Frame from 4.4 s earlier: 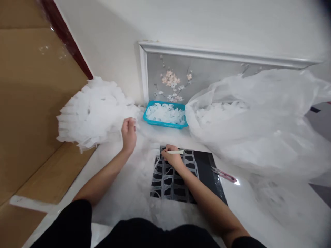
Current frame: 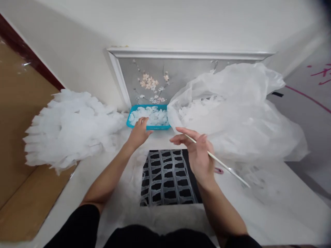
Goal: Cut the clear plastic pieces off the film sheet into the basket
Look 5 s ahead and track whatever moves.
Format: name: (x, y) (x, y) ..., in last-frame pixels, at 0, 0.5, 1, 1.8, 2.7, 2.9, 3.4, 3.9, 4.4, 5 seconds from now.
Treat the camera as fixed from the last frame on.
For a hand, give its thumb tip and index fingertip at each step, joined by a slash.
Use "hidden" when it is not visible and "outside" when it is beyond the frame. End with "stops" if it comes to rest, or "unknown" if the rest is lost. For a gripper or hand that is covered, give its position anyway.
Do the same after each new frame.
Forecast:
white-handled craft knife: (213, 157) (165, 161) (162, 166) (163, 165) (159, 162) (158, 163) (162, 154) (160, 156) (158, 158) (155, 156)
clear film sheet with many cut-out holes: (153, 183) (153, 183) (153, 183) (153, 183) (153, 183) (142, 185) (146, 185) (152, 187) stops
small bunch of clear plastic pieces: hidden hidden hidden hidden hidden (123, 152) (132, 153) hidden hidden hidden
left hand: (155, 129)/(151, 118) (142, 163)/(146, 158) (143, 164)/(147, 159) (143, 163)/(147, 160) (143, 164)/(147, 162) (123, 149)/(127, 147) (133, 154)/(135, 152) (139, 162)/(139, 162) (139, 161)/(138, 161) (133, 151)/(135, 150)
right hand: (201, 134)/(178, 128) (149, 159)/(153, 159) (149, 164)/(152, 166) (149, 164)/(153, 167) (148, 163)/(151, 165) (147, 164)/(151, 165) (145, 155)/(150, 155) (144, 157)/(149, 158) (144, 159)/(148, 160) (144, 160)/(147, 160)

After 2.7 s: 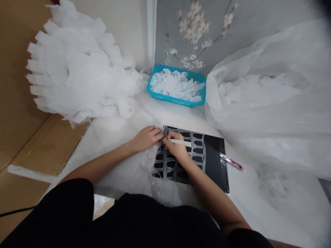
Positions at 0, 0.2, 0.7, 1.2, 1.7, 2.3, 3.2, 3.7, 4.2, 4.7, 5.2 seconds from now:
white-handled craft knife: (178, 142) (177, 142) (186, 135) (182, 136) (178, 136) (174, 134) (309, 214) (282, 229) outside (283, 243) (272, 239)
small bunch of clear plastic pieces: hidden (142, 121) (150, 124) hidden hidden hidden (235, 163) (219, 197) (220, 194) (218, 177) (218, 170)
left hand: (159, 138)/(164, 138) (143, 118)/(147, 117) (151, 126)/(153, 124) (156, 135)/(155, 135) (155, 134)/(154, 133) (152, 123)/(155, 122) (202, 157)/(236, 178) (200, 197)/(245, 227) (206, 201)/(209, 206) (208, 187)/(217, 188) (202, 176)/(214, 186)
right hand: (165, 139)/(169, 142) (164, 139)/(169, 142) (166, 130)/(171, 132) (163, 132)/(168, 134) (161, 134)/(166, 136) (161, 134)/(165, 135) (256, 163)/(230, 155) (206, 207)/(204, 184) (227, 198)/(223, 181) (216, 174)/(220, 160) (219, 175)/(223, 159)

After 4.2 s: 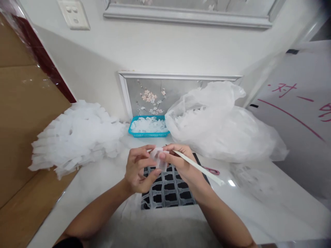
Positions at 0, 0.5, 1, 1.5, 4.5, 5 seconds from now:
white-handled craft knife: (197, 166) (196, 175) (193, 177) (175, 189) hidden (170, 160)
left hand: (157, 168)/(155, 166) (162, 166)/(160, 159) (158, 162)/(162, 162) (153, 163)/(152, 166) unknown
right hand: (158, 155)/(160, 153) (161, 154)/(161, 147) (161, 153)/(161, 146) (160, 163)/(154, 160) unknown

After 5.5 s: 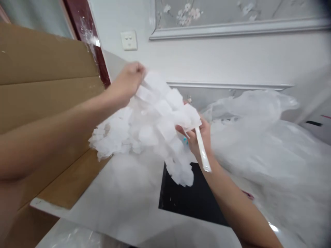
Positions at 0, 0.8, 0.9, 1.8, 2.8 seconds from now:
white-handled craft knife: (201, 147) (224, 176) (201, 213) (191, 171) (218, 161)
film sheet with rows of plastic pieces: (161, 124) (165, 157) (164, 180) (163, 191) (175, 205)
right hand: (178, 123)/(184, 106) (187, 150)/(186, 152) (178, 196)/(177, 185) (187, 170)/(190, 162) (198, 152)/(206, 148)

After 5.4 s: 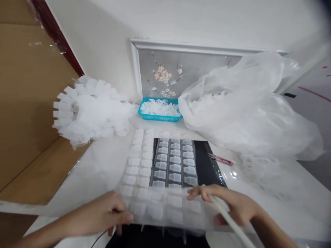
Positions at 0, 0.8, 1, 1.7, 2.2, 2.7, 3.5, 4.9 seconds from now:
white-handled craft knife: (231, 222) (161, 131) (158, 126) (226, 188) (219, 215) (218, 213) (218, 210) (200, 213)
film sheet with rows of plastic pieces: (161, 175) (154, 163) (153, 159) (157, 155) stops
small bunch of clear plastic pieces: hidden hidden hidden hidden hidden hidden (168, 166) (149, 164)
left hand: (129, 206)/(125, 222) (155, 124)/(152, 123) (154, 123)/(154, 119) (178, 172)/(179, 162) (190, 192)/(194, 186) (187, 188)/(192, 187) (165, 157)/(165, 158) (147, 160)/(151, 159)
right hand: (212, 215)/(206, 203) (154, 130)/(157, 125) (152, 125)/(155, 121) (206, 173)/(203, 176) (201, 201)/(206, 208) (200, 199)/(208, 207) (202, 198)/(212, 206) (185, 201)/(192, 208)

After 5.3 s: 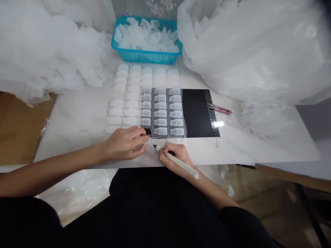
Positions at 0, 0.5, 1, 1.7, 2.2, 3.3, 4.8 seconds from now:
white-handled craft knife: (177, 162) (171, 159) (170, 157) (193, 100) (190, 108) (191, 110) (183, 122)
right hand: (162, 153)/(167, 159) (157, 151)/(162, 156) (156, 151)/(162, 155) (167, 87)/(170, 97) (159, 99)/(169, 104) (159, 103)/(158, 101) (160, 103)/(162, 102)

